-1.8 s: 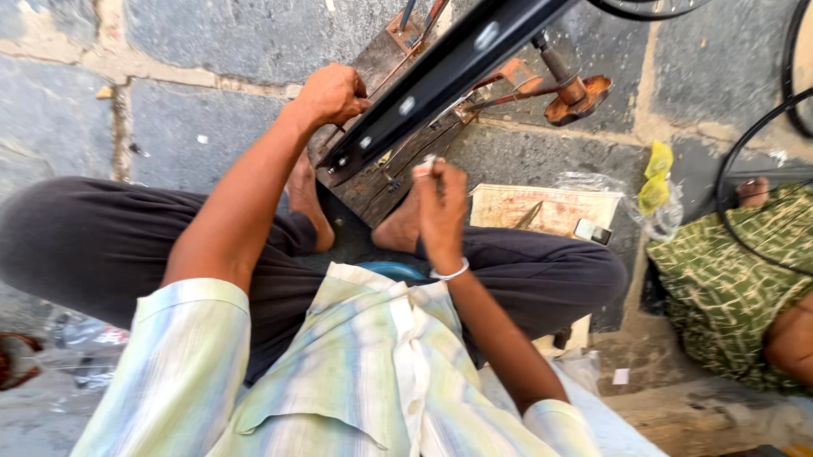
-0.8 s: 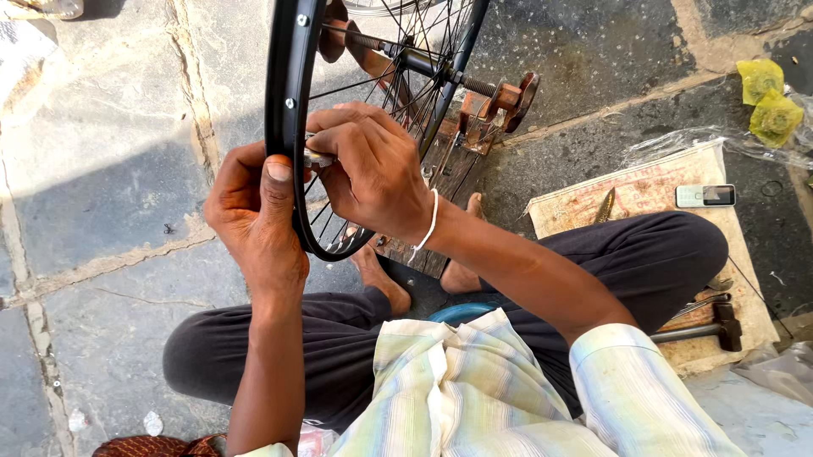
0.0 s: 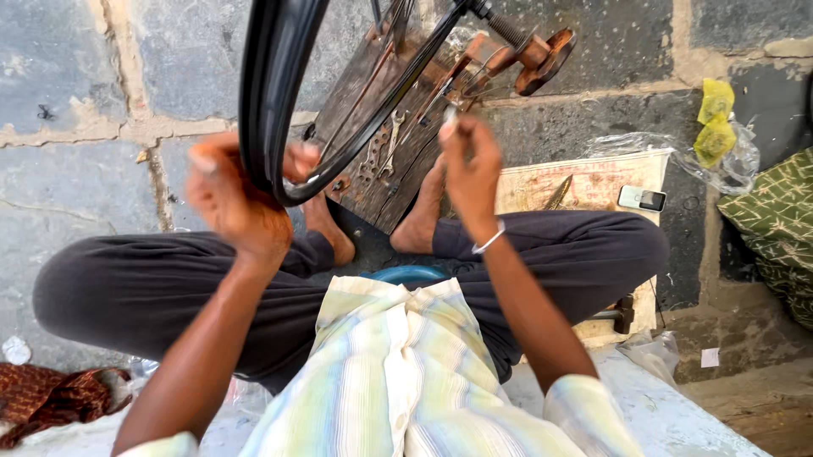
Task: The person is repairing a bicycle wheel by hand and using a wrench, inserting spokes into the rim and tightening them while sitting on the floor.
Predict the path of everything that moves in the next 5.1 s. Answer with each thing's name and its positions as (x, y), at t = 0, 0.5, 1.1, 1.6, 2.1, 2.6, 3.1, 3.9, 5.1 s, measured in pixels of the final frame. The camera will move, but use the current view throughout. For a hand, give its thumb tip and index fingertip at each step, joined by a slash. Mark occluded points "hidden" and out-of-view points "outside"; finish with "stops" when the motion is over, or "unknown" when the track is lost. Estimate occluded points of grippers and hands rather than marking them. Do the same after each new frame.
black spoked bicycle wheel: (333, 76) (289, 116) (278, 140) (275, 138) (273, 136) (273, 133) (287, 125) (268, 140) (374, 28)
small round metal spoke wrench: (450, 117) (365, 157) (364, 153) (365, 153) (364, 152) (363, 152) (360, 150) (359, 155) (309, 81)
left hand: (226, 129)/(258, 112) (183, 156)/(199, 162) (278, 185)/(286, 192) (286, 187)/(294, 191) (324, 200)/(297, 172) (315, 193)/(299, 174) (212, 199)/(190, 191) (315, 191)/(298, 172) (309, 136)/(270, 111)
right hand: (442, 130)/(446, 125) (360, 170)/(364, 156) (362, 167)/(365, 153) (361, 166)/(365, 153) (360, 165)/(364, 153) (360, 165)/(364, 153) (356, 165)/(360, 152) (355, 166)/(359, 153) (308, 135)/(281, 64)

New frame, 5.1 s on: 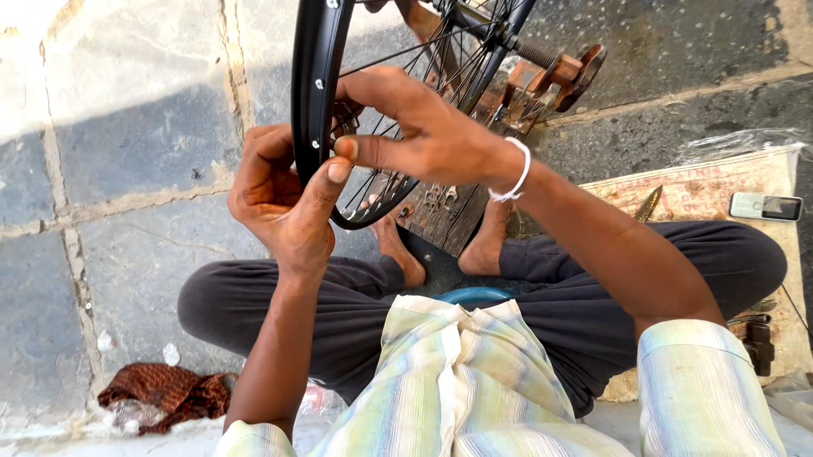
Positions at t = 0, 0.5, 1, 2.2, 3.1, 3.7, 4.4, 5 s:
black spoked bicycle wheel: (394, 70) (395, 78) (375, 104) (348, 184) (340, 186) (340, 184) stops
small round metal spoke wrench: (343, 118) (342, 141) (392, 30) (444, 178) stops
left hand: (340, 162)/(314, 144) (342, 181)/(316, 140) (329, 107)/(296, 48) (392, 245)/(387, 210) (405, 264)/(398, 234) (406, 263)/(398, 234) (394, 245)/(377, 212) (392, 220)/(380, 202)
right hand: (342, 161)/(322, 107) (333, 139)/(336, 118) (392, 71)/(400, 54) (438, 192)/(441, 180) stops

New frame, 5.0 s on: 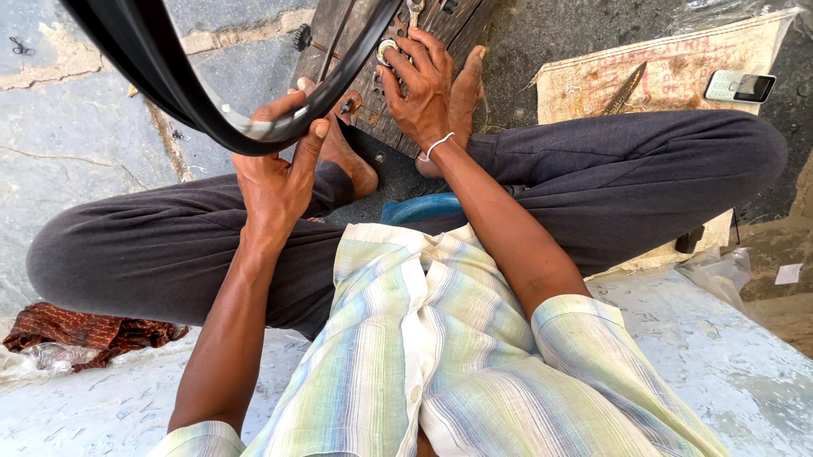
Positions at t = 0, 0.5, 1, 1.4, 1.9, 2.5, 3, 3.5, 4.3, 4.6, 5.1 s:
black spoked bicycle wheel: (231, 61) (229, 56) (253, 65) (218, 60) (222, 64) (259, 20) outside outside (226, 31) (297, 21) (299, 56)
small round metal spoke wrench: (387, 52) (387, 51) (383, 52) (384, 52) (383, 53) (263, 109) outside (180, 46) (396, 60) (398, 63) (401, 73)
left hand: (325, 125)/(304, 97) (203, 106)/(180, 87) (181, 45)/outside (312, 127)/(277, 97) (316, 120)/(298, 91) (288, 174)/(213, 123) (215, 130)/(129, 31) (223, 155)/(158, 46) (208, 140)/(118, 38) (215, 102)/outside (325, 154)/(306, 131)
right hand: (382, 70)/(386, 54) (382, 70)/(387, 53) (380, 73)/(384, 55) (379, 71)/(384, 55) (378, 72)/(384, 54) (283, 138)/(268, 95) (183, 55)/outside (192, 92)/(153, 11) (395, 84)/(400, 65) stops

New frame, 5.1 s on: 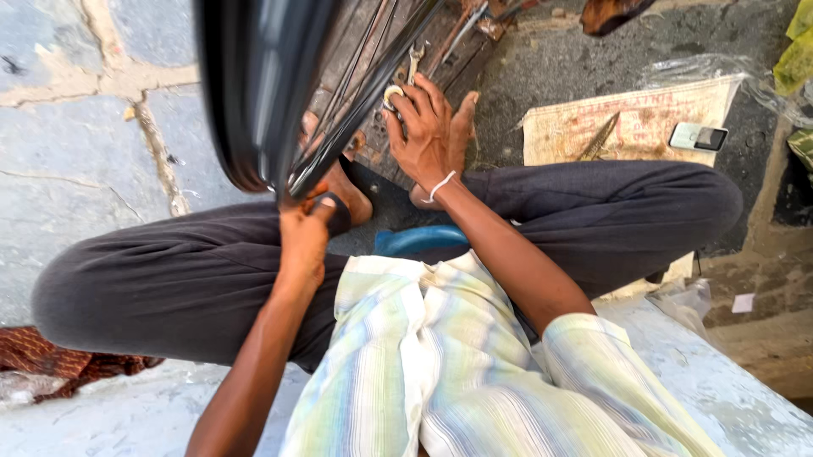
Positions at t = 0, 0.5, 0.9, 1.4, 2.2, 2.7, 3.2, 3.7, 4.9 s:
black spoked bicycle wheel: (305, 79) (264, 81) (250, 88) (244, 88) (245, 83) (258, 86) (298, 98) (273, 92) (354, 44)
small round metal spoke wrench: (394, 96) (397, 86) (395, 87) (395, 87) (396, 87) (396, 87) (392, 89) (393, 88) (325, 108)
left hand: (325, 169)/(307, 147) (333, 160)/(324, 135) (361, 171)/(340, 139) (365, 173)/(347, 147) (353, 155)/(323, 124) (344, 155)/(322, 131) (269, 182)/(194, 154) (316, 176)/(269, 140) (337, 205)/(249, 125)
right hand: (392, 106)/(397, 90) (393, 105)/(398, 86) (391, 106)/(396, 87) (390, 105)/(395, 87) (389, 104)/(395, 86) (391, 105)/(396, 87) (388, 106)/(392, 87) (388, 105)/(391, 87) (334, 160)/(325, 126)

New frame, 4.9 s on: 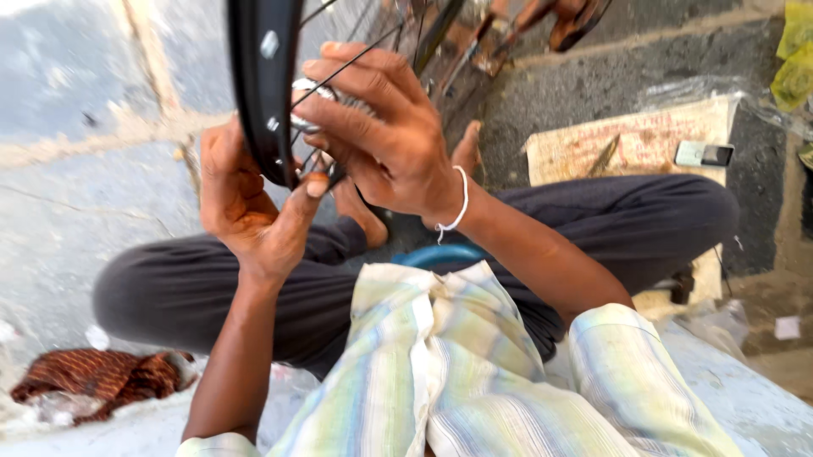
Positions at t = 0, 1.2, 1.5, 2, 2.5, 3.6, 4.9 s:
black spoked bicycle wheel: (330, 57) outside outside outside outside (324, 97) (290, 133)
small round metal spoke wrench: (311, 104) outside (293, 22) (286, 21) (306, 29) (447, 122) (398, 113)
left hand: (324, 180)/(257, 119) (299, 92)/(227, 3) (306, 105)/(252, 26) (297, 112)/(234, 26) (298, 112)/(225, 12) (173, 141)/(214, 135) (376, 224)/(367, 196)
right hand: (323, 148)/(308, 113) (310, 45)/outside (293, 73)/outside (272, 35)/outside (296, 33)/outside (442, 127)/(450, 120) (394, 128)/(398, 115)

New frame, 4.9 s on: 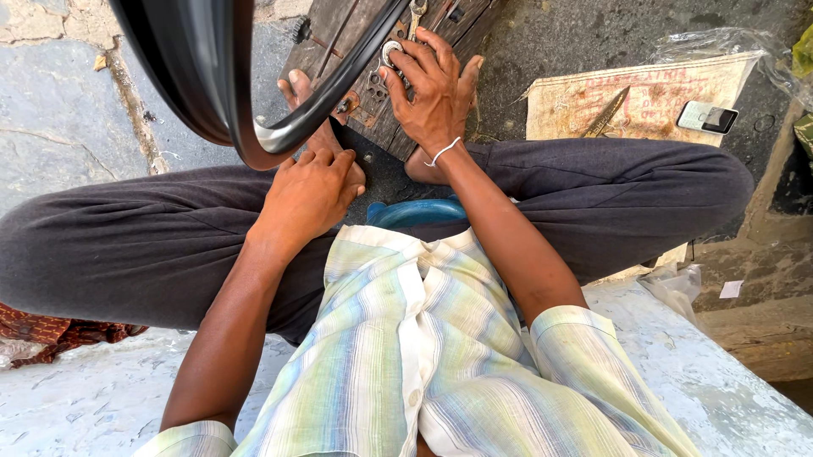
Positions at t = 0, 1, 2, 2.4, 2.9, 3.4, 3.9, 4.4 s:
left hand: (360, 190)/(349, 154) (362, 192)/(350, 156) (362, 193)/(351, 157) (363, 193)/(351, 158) (348, 137)/(300, 85) (335, 133)/(310, 98) (270, 166)/(199, 124) (292, 136)/(210, 106)

